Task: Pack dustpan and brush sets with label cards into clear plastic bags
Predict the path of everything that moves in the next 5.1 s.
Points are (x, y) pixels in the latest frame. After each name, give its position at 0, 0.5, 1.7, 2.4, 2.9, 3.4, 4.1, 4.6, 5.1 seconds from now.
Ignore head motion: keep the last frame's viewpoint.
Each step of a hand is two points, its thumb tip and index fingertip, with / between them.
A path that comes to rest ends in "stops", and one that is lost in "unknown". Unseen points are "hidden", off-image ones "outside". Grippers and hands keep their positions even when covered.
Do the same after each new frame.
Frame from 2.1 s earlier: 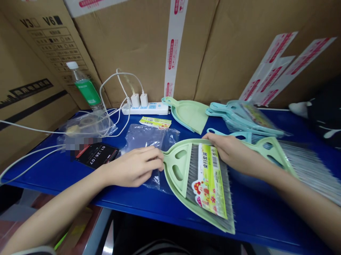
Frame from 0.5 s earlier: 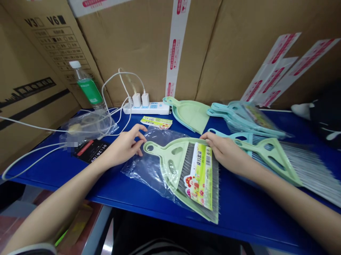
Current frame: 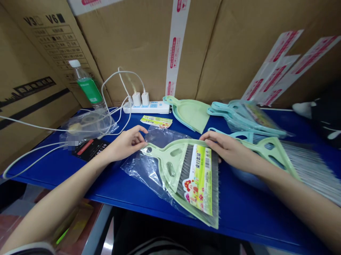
green dustpan and brush set with label card: (184, 172) (179, 164) (174, 155) (173, 156) (171, 156) (170, 157) (166, 157) (163, 159) (165, 156)
clear plastic bag: (160, 169) (161, 164) (161, 160) (160, 160) (160, 160) (161, 161) (166, 164) (169, 170) (177, 172)
left hand: (147, 143)/(148, 136) (142, 139)/(142, 137) (137, 137)/(138, 135) (136, 137)/(139, 135) (135, 137)/(137, 135) (134, 136)/(138, 135) (132, 134)/(135, 133) (130, 131)/(132, 132) (157, 191)/(164, 181)
right hand: (201, 141)/(200, 145) (199, 137)/(192, 137) (195, 147)/(188, 134) (193, 148)/(182, 140) (195, 151)/(186, 139) (193, 150)/(184, 140) (196, 151)/(187, 142) (198, 158)/(188, 152) (201, 144)/(191, 141)

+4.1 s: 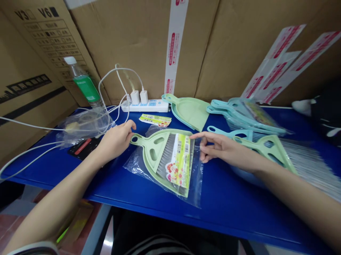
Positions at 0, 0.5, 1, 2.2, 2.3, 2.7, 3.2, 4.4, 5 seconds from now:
green dustpan and brush set with label card: (165, 156) (162, 158) (164, 155) (170, 143) stops
clear plastic bag: (165, 163) (168, 169) (176, 171) (174, 156) stops
left hand: (131, 133)/(134, 132) (128, 130)/(130, 131) (156, 190)/(163, 181) (144, 151)/(147, 157) (151, 154)/(150, 156) (152, 165)/(152, 163) (152, 165)/(152, 167) (153, 160)/(155, 160) (152, 162)/(155, 165)
right hand: (195, 150)/(186, 140) (198, 157)/(187, 151) (201, 142)/(191, 140) (199, 154)/(201, 163) (197, 157)/(201, 164) (197, 158)/(200, 164) (199, 157)/(200, 164) (192, 159)/(190, 164) (192, 162)/(180, 168)

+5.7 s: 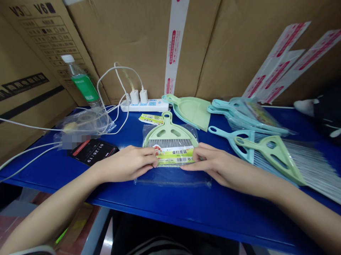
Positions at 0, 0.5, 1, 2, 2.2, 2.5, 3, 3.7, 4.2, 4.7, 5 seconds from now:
clear plastic bag: (173, 157) (173, 157) (174, 157) (174, 155) (174, 155) (174, 154) (174, 151) stops
left hand: (152, 165)/(155, 170) (151, 166)/(152, 172) (151, 166)/(153, 172) (145, 172)/(148, 178) (148, 169)/(147, 175) (151, 163)/(149, 170) (151, 160)/(151, 166) (153, 166)/(154, 169) stops
right hand: (197, 163)/(180, 174) (195, 149)/(183, 139) (197, 153)/(186, 143) (193, 170)/(182, 175) (194, 170)/(181, 175) (197, 170)/(182, 176) (195, 176)/(187, 177) (194, 171)/(189, 177) (191, 168)/(191, 176) (191, 165)/(188, 172) (190, 165)/(188, 171)

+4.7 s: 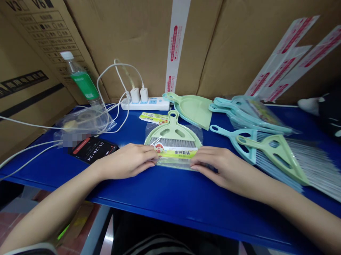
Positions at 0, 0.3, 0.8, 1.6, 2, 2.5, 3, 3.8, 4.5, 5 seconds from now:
left hand: (156, 164)/(157, 165) (156, 163)/(156, 166) (156, 162)/(156, 163) (154, 160)/(155, 161) (155, 157)/(154, 162) (151, 151)/(155, 150) (146, 146)/(150, 147) (148, 143)/(151, 145) (152, 152)/(163, 153) (138, 146)/(151, 152)
right hand: (192, 164)/(189, 171) (191, 164)/(189, 170) (193, 160)/(185, 162) (194, 160)/(183, 160) (194, 159)/(181, 154) (195, 158)/(183, 161) (197, 156)/(182, 156) (199, 156)/(181, 156) (201, 155)/(183, 156) (212, 154)/(200, 161)

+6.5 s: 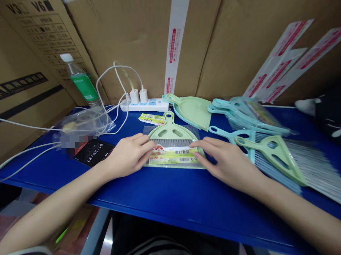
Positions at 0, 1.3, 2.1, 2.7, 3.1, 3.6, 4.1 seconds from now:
left hand: (152, 150)/(154, 150) (146, 150)/(144, 155) (144, 151)/(147, 149) (146, 148)/(146, 148) (144, 153)/(147, 150) (144, 152)/(147, 150) (144, 152)/(146, 156)
right hand: (196, 150)/(189, 149) (200, 152)/(205, 160) (202, 157)/(207, 157) (200, 154)/(206, 154) (201, 156)/(205, 155) (203, 155)/(206, 155) (205, 151)/(208, 152)

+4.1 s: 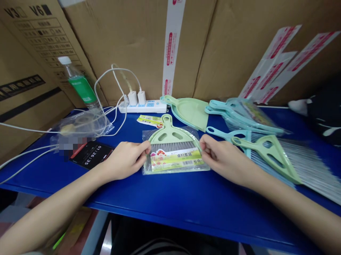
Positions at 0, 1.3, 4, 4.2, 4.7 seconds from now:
green dustpan and brush set with label card: (172, 148) (173, 141) hidden (246, 104) (246, 104)
clear plastic bag: (172, 151) (174, 145) hidden (249, 106) (249, 106)
left hand: (143, 154)/(145, 157) (156, 170)/(161, 175) (153, 167)/(165, 167) stops
right hand: (203, 152)/(206, 152) (187, 156)/(181, 134) unknown

